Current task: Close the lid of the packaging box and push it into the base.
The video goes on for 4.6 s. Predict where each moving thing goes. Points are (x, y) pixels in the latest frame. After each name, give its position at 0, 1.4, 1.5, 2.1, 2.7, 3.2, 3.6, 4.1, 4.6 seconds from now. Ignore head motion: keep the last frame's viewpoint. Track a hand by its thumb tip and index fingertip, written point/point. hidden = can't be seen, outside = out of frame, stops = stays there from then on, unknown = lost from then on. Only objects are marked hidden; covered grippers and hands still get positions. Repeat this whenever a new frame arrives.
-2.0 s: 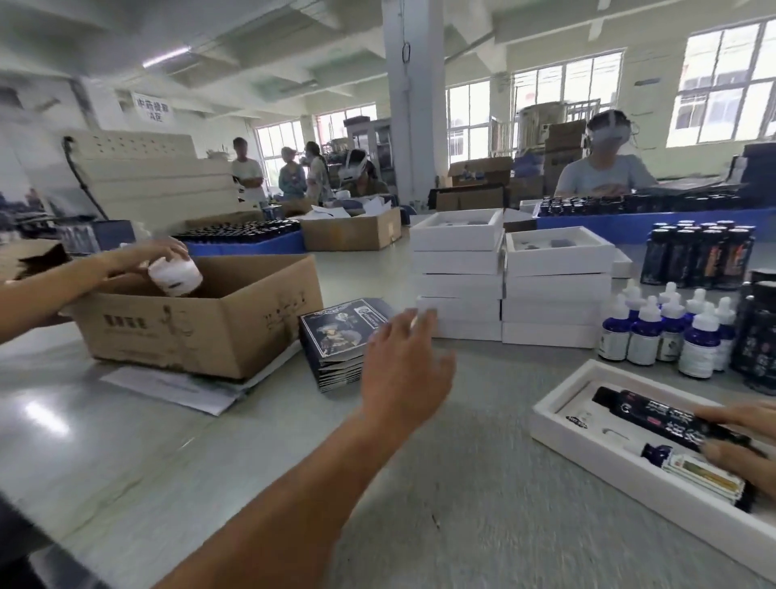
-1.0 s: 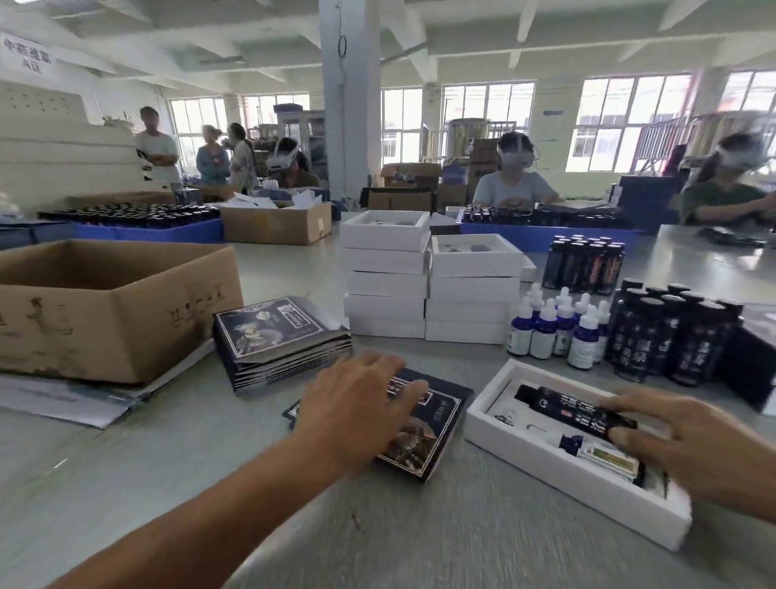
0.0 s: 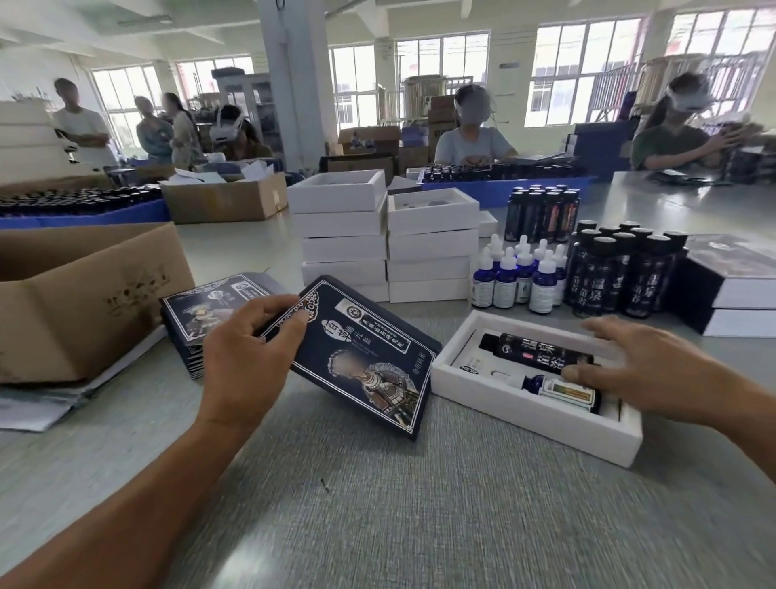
navy printed box sleeve: (358, 355) (361, 363) (361, 364) (366, 364) (372, 365) (401, 369) (407, 360) (425, 339) (428, 337)
white foam box tray: (537, 384) (524, 399) (524, 399) (527, 404) (518, 408) (510, 407) (496, 416) (457, 430) (455, 429)
tall black bottle: (536, 353) (517, 366) (517, 366) (516, 372) (510, 375) (511, 375) (511, 387) (473, 407) (471, 410)
left hand: (299, 312)/(297, 297) (306, 334)/(302, 321) (306, 334)/(302, 321) (308, 336)/(303, 321) (312, 333)/(316, 324) (342, 342)/(334, 323) (350, 346)/(329, 339) (372, 359)/(380, 334) (375, 345)/(386, 336)
right hand: (557, 373)/(572, 322) (552, 386)/(559, 357) (552, 386)/(556, 359) (554, 388)/(548, 351) (550, 394)/(544, 360) (551, 359)/(552, 354) (556, 376)/(577, 390) (549, 450)/(500, 357) (549, 504)/(484, 340)

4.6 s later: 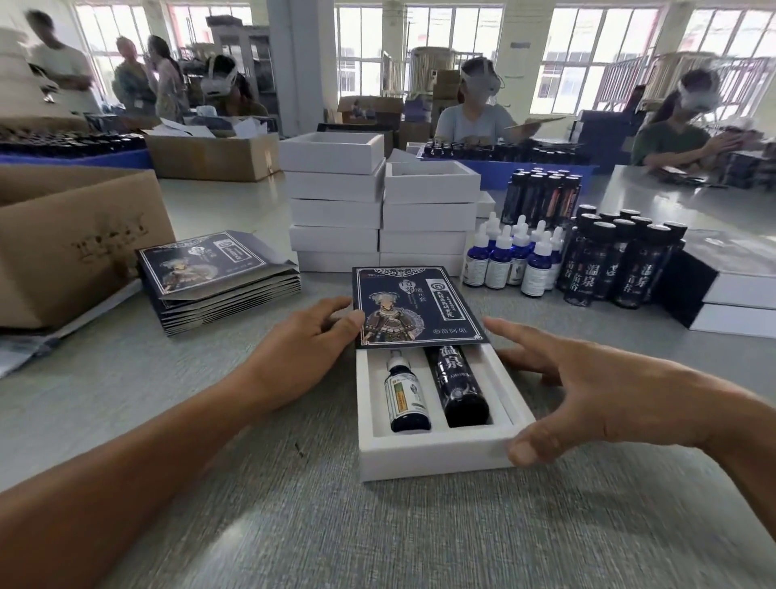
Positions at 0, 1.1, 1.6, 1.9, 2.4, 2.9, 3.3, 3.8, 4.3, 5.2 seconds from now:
navy printed box sleeve: (416, 307) (421, 311) (422, 312) (424, 311) (424, 314) (428, 319) (428, 322) (430, 321) (433, 322) (438, 311)
white foam box tray: (436, 401) (431, 387) (431, 385) (432, 381) (433, 379) (433, 376) (434, 380) (433, 380) (436, 380) (439, 382)
tall black bottle: (455, 383) (446, 368) (446, 365) (447, 363) (448, 362) (450, 362) (454, 366) hidden hidden hidden
left hand: (361, 311)/(373, 304) (375, 264)/(375, 259) (375, 265)/(384, 271) (374, 265)/(383, 268) (375, 265)/(383, 270) (376, 266)/(382, 267) (383, 270)/(389, 267) (382, 271)/(387, 267) (384, 273)/(387, 269) (389, 245)/(391, 235)
right hand: (527, 477)/(474, 312) (464, 454)/(461, 343) (466, 442)/(466, 348) (461, 421)/(472, 355) (472, 419)/(468, 333) (473, 408)/(478, 344) (479, 412)/(474, 337) (487, 396)/(480, 320) (483, 391)/(482, 339) (479, 383)/(488, 320)

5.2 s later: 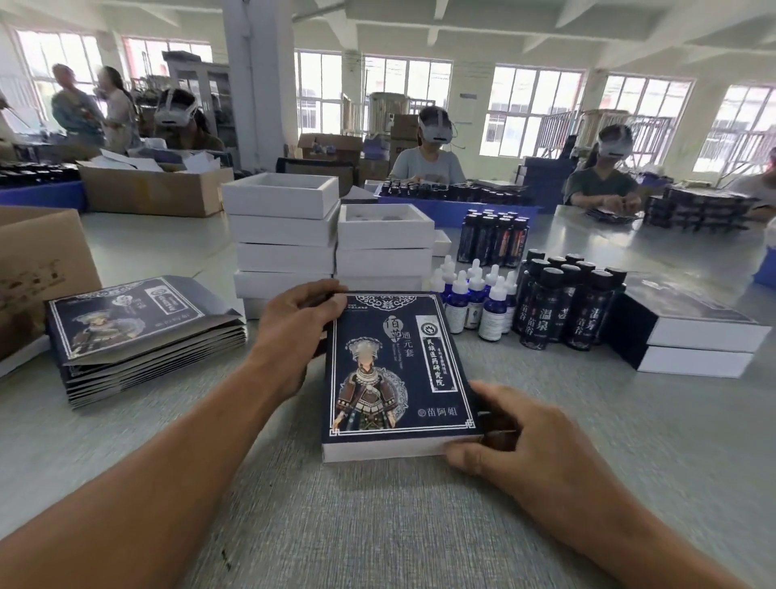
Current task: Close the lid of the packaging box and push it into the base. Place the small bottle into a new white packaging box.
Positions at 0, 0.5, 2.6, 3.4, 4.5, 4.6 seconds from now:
navy printed box sleeve: (395, 364) (412, 359) (690, 276) (676, 275) stops
white foam box tray: (398, 447) (414, 453) (748, 300) (722, 299) stops
left hand: (342, 295)/(344, 284) (361, 281)/(362, 265) (359, 367)/(359, 353) (397, 349)/(397, 356) (373, 313)/(377, 289) (340, 256)/(338, 225)
right hand: (439, 455)/(446, 381) (472, 409)/(464, 381) (772, 270)/(759, 301) (767, 272)/(755, 308) (462, 373)/(475, 379) (462, 370)/(476, 377)

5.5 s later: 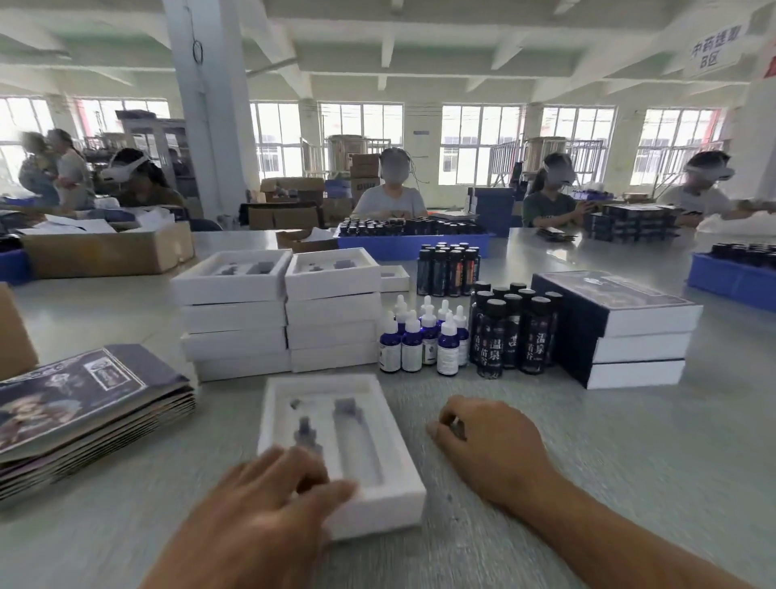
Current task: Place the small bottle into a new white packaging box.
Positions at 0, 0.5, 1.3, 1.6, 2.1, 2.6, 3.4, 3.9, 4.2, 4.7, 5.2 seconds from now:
white foam box tray: (339, 449) (365, 474) (360, 469) (357, 470) (359, 475) (358, 520) (375, 475) stops
small blue dropper bottle: (447, 347) (447, 347) (454, 338) (448, 359) (471, 394) (388, 439) (337, 452) (327, 487) (330, 490) (334, 493) (338, 493)
left hand: (320, 582)/(346, 511) (298, 452)/(319, 438) (290, 453)/(320, 437) (290, 456)/(318, 442) (299, 458)/(325, 455) (350, 403)/(367, 394) (306, 419)/(308, 405) stops
right hand: (427, 414)/(437, 419) (436, 362)/(462, 363) (432, 350)/(463, 357) (432, 363)/(432, 370) (475, 400)/(447, 385) (385, 497)/(389, 428) (322, 491)/(313, 423) (324, 528)/(306, 466) (334, 529)/(322, 480) (333, 519)/(314, 477) (338, 507)/(321, 482)

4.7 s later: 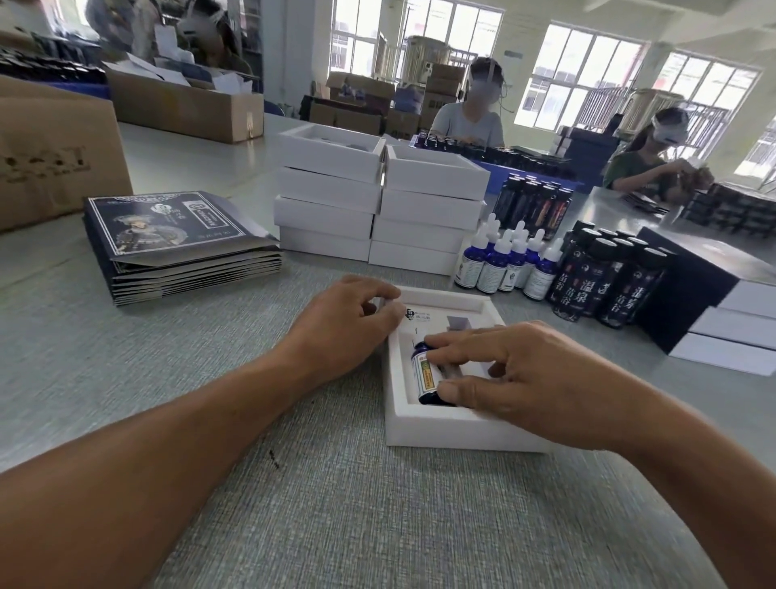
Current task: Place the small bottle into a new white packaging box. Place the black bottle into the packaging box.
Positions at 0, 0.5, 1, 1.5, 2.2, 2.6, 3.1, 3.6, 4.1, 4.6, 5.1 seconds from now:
tall black bottle: (584, 281) (584, 281) (584, 281) (583, 278) (586, 299) (490, 340) (484, 362) (478, 362) (477, 365) (486, 367) (487, 367)
right hand: (438, 387)/(414, 349) (439, 379)/(419, 356) (584, 339)/(578, 349) (565, 296)/(591, 312) (569, 316)/(580, 336) (493, 341)/(502, 311) (501, 348)/(501, 355) (487, 377)/(473, 347) (488, 384)/(472, 357) (526, 432)/(511, 332) (520, 455)/(513, 337)

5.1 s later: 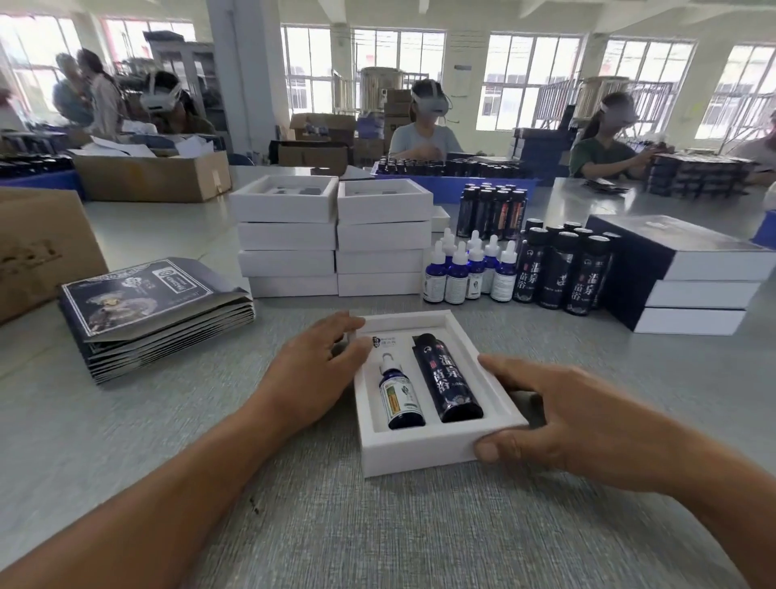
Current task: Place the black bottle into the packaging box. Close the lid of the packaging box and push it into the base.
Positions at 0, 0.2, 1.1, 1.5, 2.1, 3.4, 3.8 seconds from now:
white foam box tray: (432, 391) (439, 388) (423, 393) (427, 393) (478, 406) (515, 408) (524, 393)
small blue dropper bottle: (399, 396) (400, 396) (396, 403) (396, 403) (459, 416) (540, 420) (544, 401)
tall black bottle: (445, 379) (444, 379) (440, 383) (440, 383) (492, 388) (529, 381) (543, 368)
navy printed box sleeve: (148, 298) (148, 298) (169, 299) (244, 327) (291, 336) (355, 349) (326, 335)
left hand: (368, 335)/(366, 312) (368, 335)/(365, 314) (227, 326)/(219, 312) (331, 354)/(338, 346) (354, 377)/(336, 342) (293, 284)/(292, 271) (256, 276)/(252, 266)
right hand: (473, 458)/(467, 346) (479, 462)/(462, 346) (503, 451)/(479, 349) (514, 395)/(493, 353) (548, 404)/(523, 409) (575, 377)/(566, 394) (593, 375)/(587, 399)

